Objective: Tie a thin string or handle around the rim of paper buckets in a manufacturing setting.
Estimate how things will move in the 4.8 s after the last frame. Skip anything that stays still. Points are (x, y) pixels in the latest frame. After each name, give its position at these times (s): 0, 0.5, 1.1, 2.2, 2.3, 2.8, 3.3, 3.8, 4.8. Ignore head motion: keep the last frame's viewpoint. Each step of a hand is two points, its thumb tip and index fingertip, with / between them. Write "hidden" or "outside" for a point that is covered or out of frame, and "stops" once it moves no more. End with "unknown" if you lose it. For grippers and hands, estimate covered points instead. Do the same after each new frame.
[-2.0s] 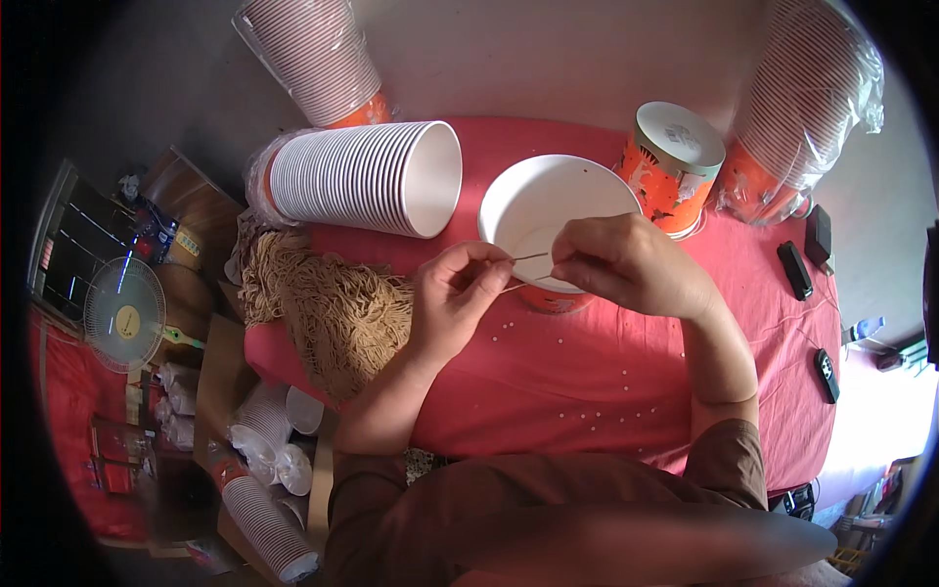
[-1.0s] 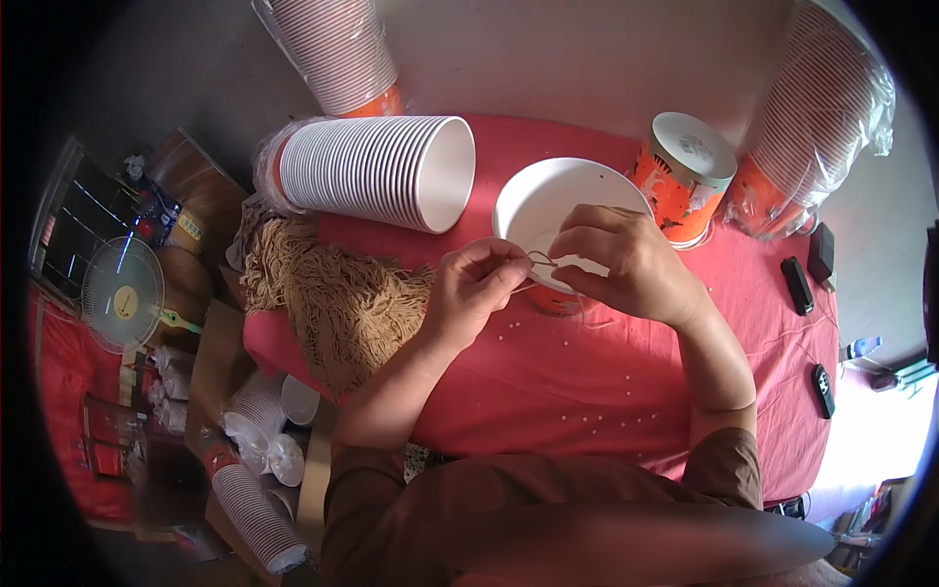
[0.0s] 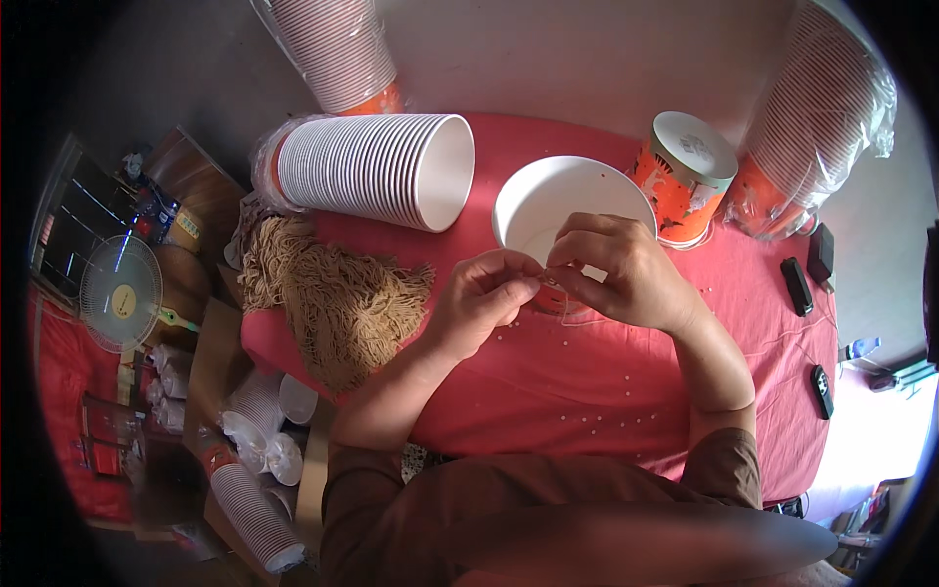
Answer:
thin tan string: (559, 289) (554, 295) (548, 298) (527, 270) (527, 272) (540, 271) (543, 261) (547, 255) (550, 277)
left hand: (532, 281)/(540, 276) (542, 290)/(537, 284) (535, 284)/(533, 279) (516, 269)/(523, 267) (512, 268)/(522, 265) (526, 270)/(528, 266) (518, 269)/(523, 265) (511, 266)/(512, 267) (538, 287)/(535, 273)
right hand: (560, 278)/(562, 269) (560, 284)/(557, 273) (555, 287)/(560, 284) (546, 285)/(542, 266) (547, 287)/(541, 266) (558, 273)/(560, 260) (565, 267)/(566, 254) (580, 260)/(575, 246) (574, 292)/(570, 272)

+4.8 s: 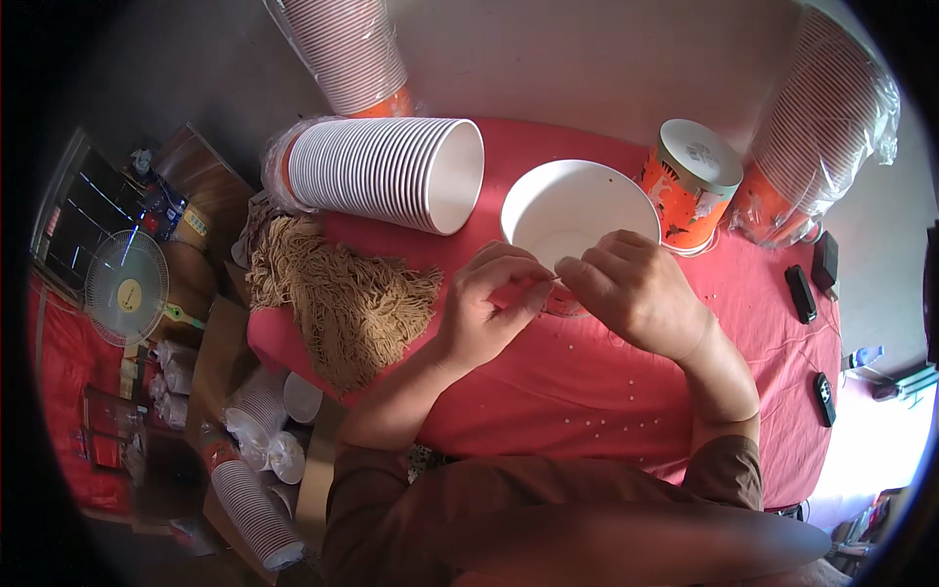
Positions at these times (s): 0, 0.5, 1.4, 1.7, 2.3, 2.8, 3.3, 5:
thin tan string: (558, 280) (555, 280) (622, 232) (620, 232) (597, 241) (610, 199) (572, 223) (564, 264)
left hand: (546, 290)/(543, 276) (547, 292)/(544, 274) (546, 279)/(544, 270) (546, 284)/(546, 263) (528, 261)/(519, 229) (509, 193)/(506, 178) (566, 279)/(577, 260) (560, 276)/(552, 263)
right hand: (581, 295)/(578, 276) (579, 297)/(572, 270) (654, 219)/(661, 211) (654, 220)/(663, 213) (638, 247)/(638, 233) (691, 241)/(686, 226) (657, 241)/(627, 203) (590, 266)/(588, 256)

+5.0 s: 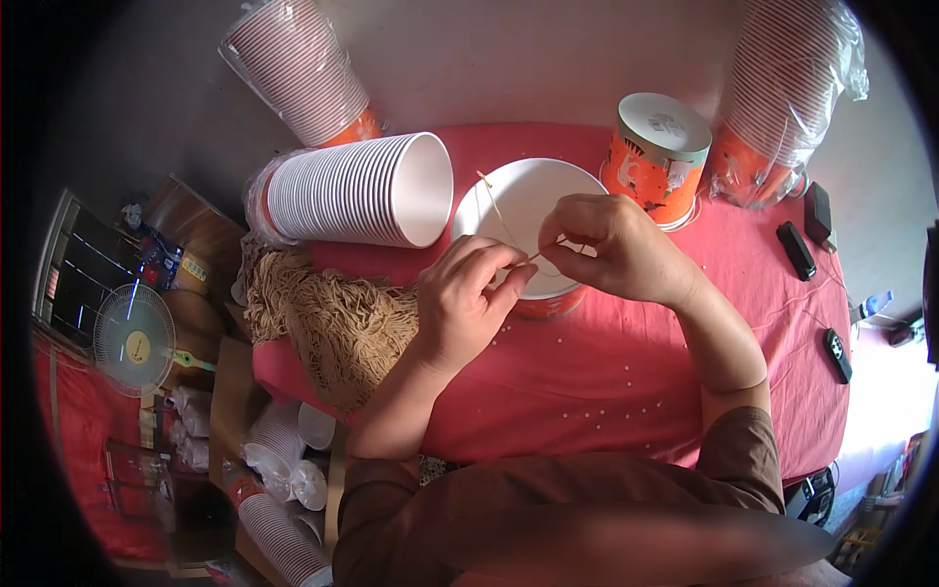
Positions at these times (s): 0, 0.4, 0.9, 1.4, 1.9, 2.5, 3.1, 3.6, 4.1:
orange paper bucket with white interior: (534, 236) (530, 225) (540, 202) (561, 178) (565, 178) (570, 182) (561, 199) (564, 212) (563, 223)
thin tan string: (530, 258) (527, 235) (540, 206) (574, 171) (577, 169) (589, 169) (564, 192) (569, 196) (574, 201)
left hand: (529, 271)/(517, 259) (540, 290)/(528, 280) (527, 270)/(525, 258) (521, 275)/(528, 257) (521, 279)/(528, 258) (526, 282)/(533, 261) (519, 267)/(525, 245) (537, 269)/(522, 265) (481, 231)/(478, 226)
right hand: (556, 256)/(552, 246) (575, 236)/(573, 226) (571, 250)/(569, 245) (573, 256)/(576, 247) (572, 263)/(576, 252) (567, 268)/(571, 258) (562, 279)/(559, 267) (559, 270)/(554, 259) (564, 251)/(562, 256)

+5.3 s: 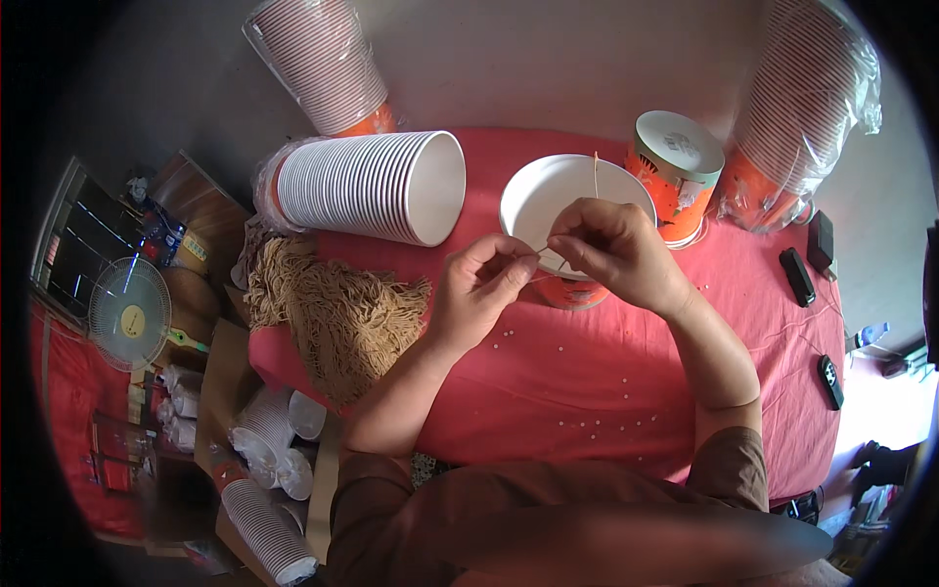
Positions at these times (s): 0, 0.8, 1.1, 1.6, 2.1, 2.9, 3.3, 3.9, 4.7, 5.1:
thin tan string: (549, 249) (570, 249) (550, 245) (552, 254) (552, 256) (584, 199) stops
left hand: (530, 264)/(536, 261) (559, 274)/(562, 268) (532, 263)/(540, 258) (537, 266)/(545, 261) (533, 262)/(540, 258) (543, 270)/(540, 260) (537, 276)/(533, 264) (535, 273)/(529, 261) (533, 276)/(530, 266) (536, 271)/(536, 264)
right hand: (561, 246)/(552, 239) (570, 246)/(562, 227) (568, 265)/(558, 238) (566, 259)/(566, 248) (572, 253)/(573, 245) (555, 265)/(559, 256) (550, 272)/(552, 258) (554, 269)/(556, 257) (553, 268)/(554, 259) (555, 267)/(554, 264)

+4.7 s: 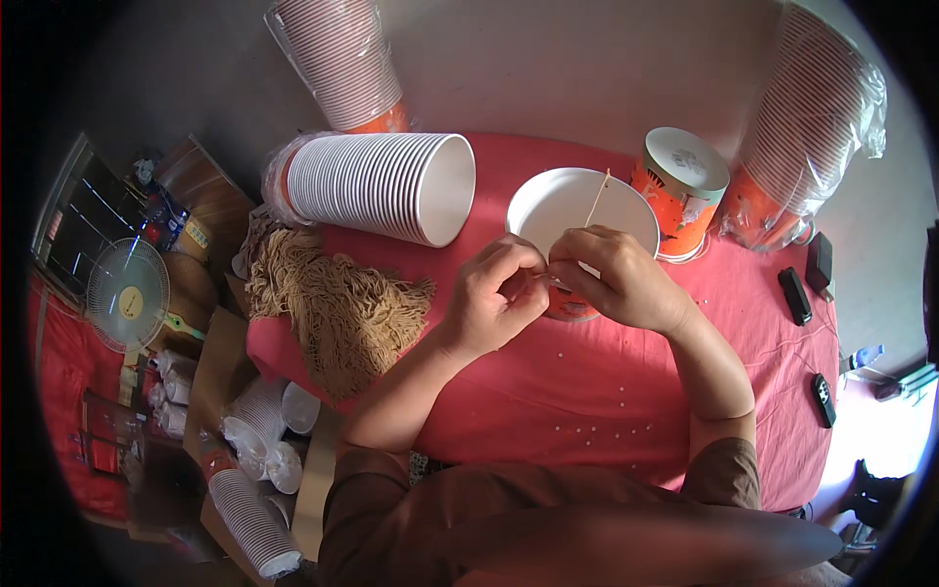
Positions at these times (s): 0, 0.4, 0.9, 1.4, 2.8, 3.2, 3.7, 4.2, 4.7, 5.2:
thin tan string: (593, 211) (592, 212) (594, 214) (595, 216) (584, 255) (591, 211) (589, 210) (590, 212) (594, 215) (588, 252)
left hand: (539, 280)/(537, 270) (543, 275)/(544, 268) (549, 278)/(548, 272) (551, 284)/(551, 275) (532, 263)/(539, 266) (525, 257)/(536, 258) (524, 256)/(535, 259) (527, 255)/(538, 259) (534, 261)/(542, 260) (544, 267)/(549, 270)
right hand: (560, 273)/(561, 264) (563, 272)/(561, 269) (562, 273)/(566, 272) (558, 281)/(569, 282) (555, 280)/(557, 261) (557, 272)/(556, 258) (552, 280)/(554, 263) (557, 270)/(557, 259) (562, 271)/(560, 264) (569, 269)/(569, 262)

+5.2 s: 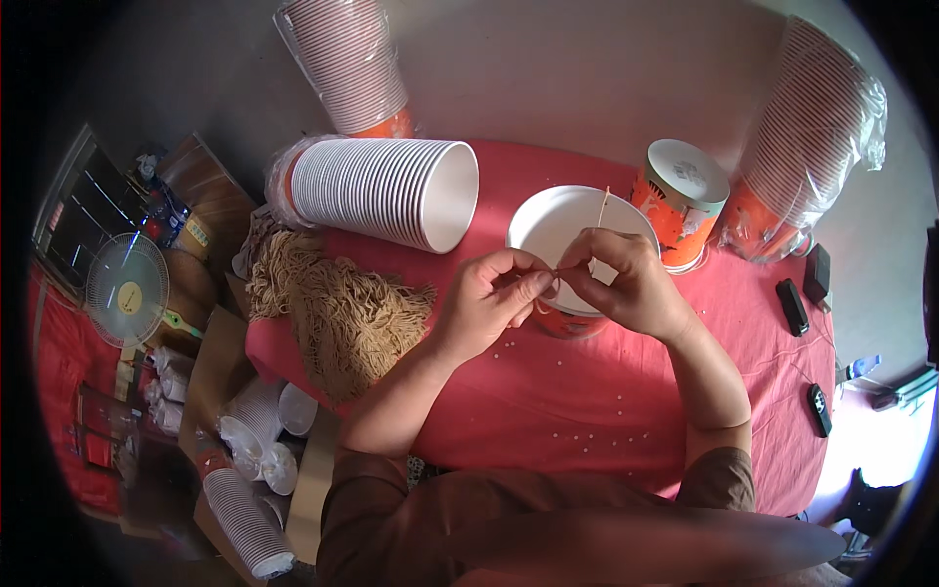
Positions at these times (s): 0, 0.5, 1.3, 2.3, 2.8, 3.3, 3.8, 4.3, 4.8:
orange paper bucket with white interior: (582, 258) (582, 258) (582, 258) (582, 258) (586, 257) (558, 247) (554, 266) (703, 110) (681, 175)
thin tan string: (590, 263) (558, 270) (606, 223) (613, 227) (621, 228) (546, 189) (630, 195) (689, 203) hidden
left hand: (545, 276)/(550, 279) (535, 270)/(538, 270) (545, 279)/(544, 264) (547, 300)/(541, 295) (550, 309)/(537, 273) (485, 224)/(485, 227) (464, 210)/(491, 216) (496, 228)/(498, 210) (502, 235)/(508, 222)
right hand: (571, 279)/(570, 272) (575, 271)/(578, 265) (568, 284)/(571, 267) (645, 201)/(651, 196) (651, 201)/(652, 195) (610, 258)/(620, 205) (596, 293)/(588, 213) (775, 68)/(755, 84) (731, 130)/(731, 170)

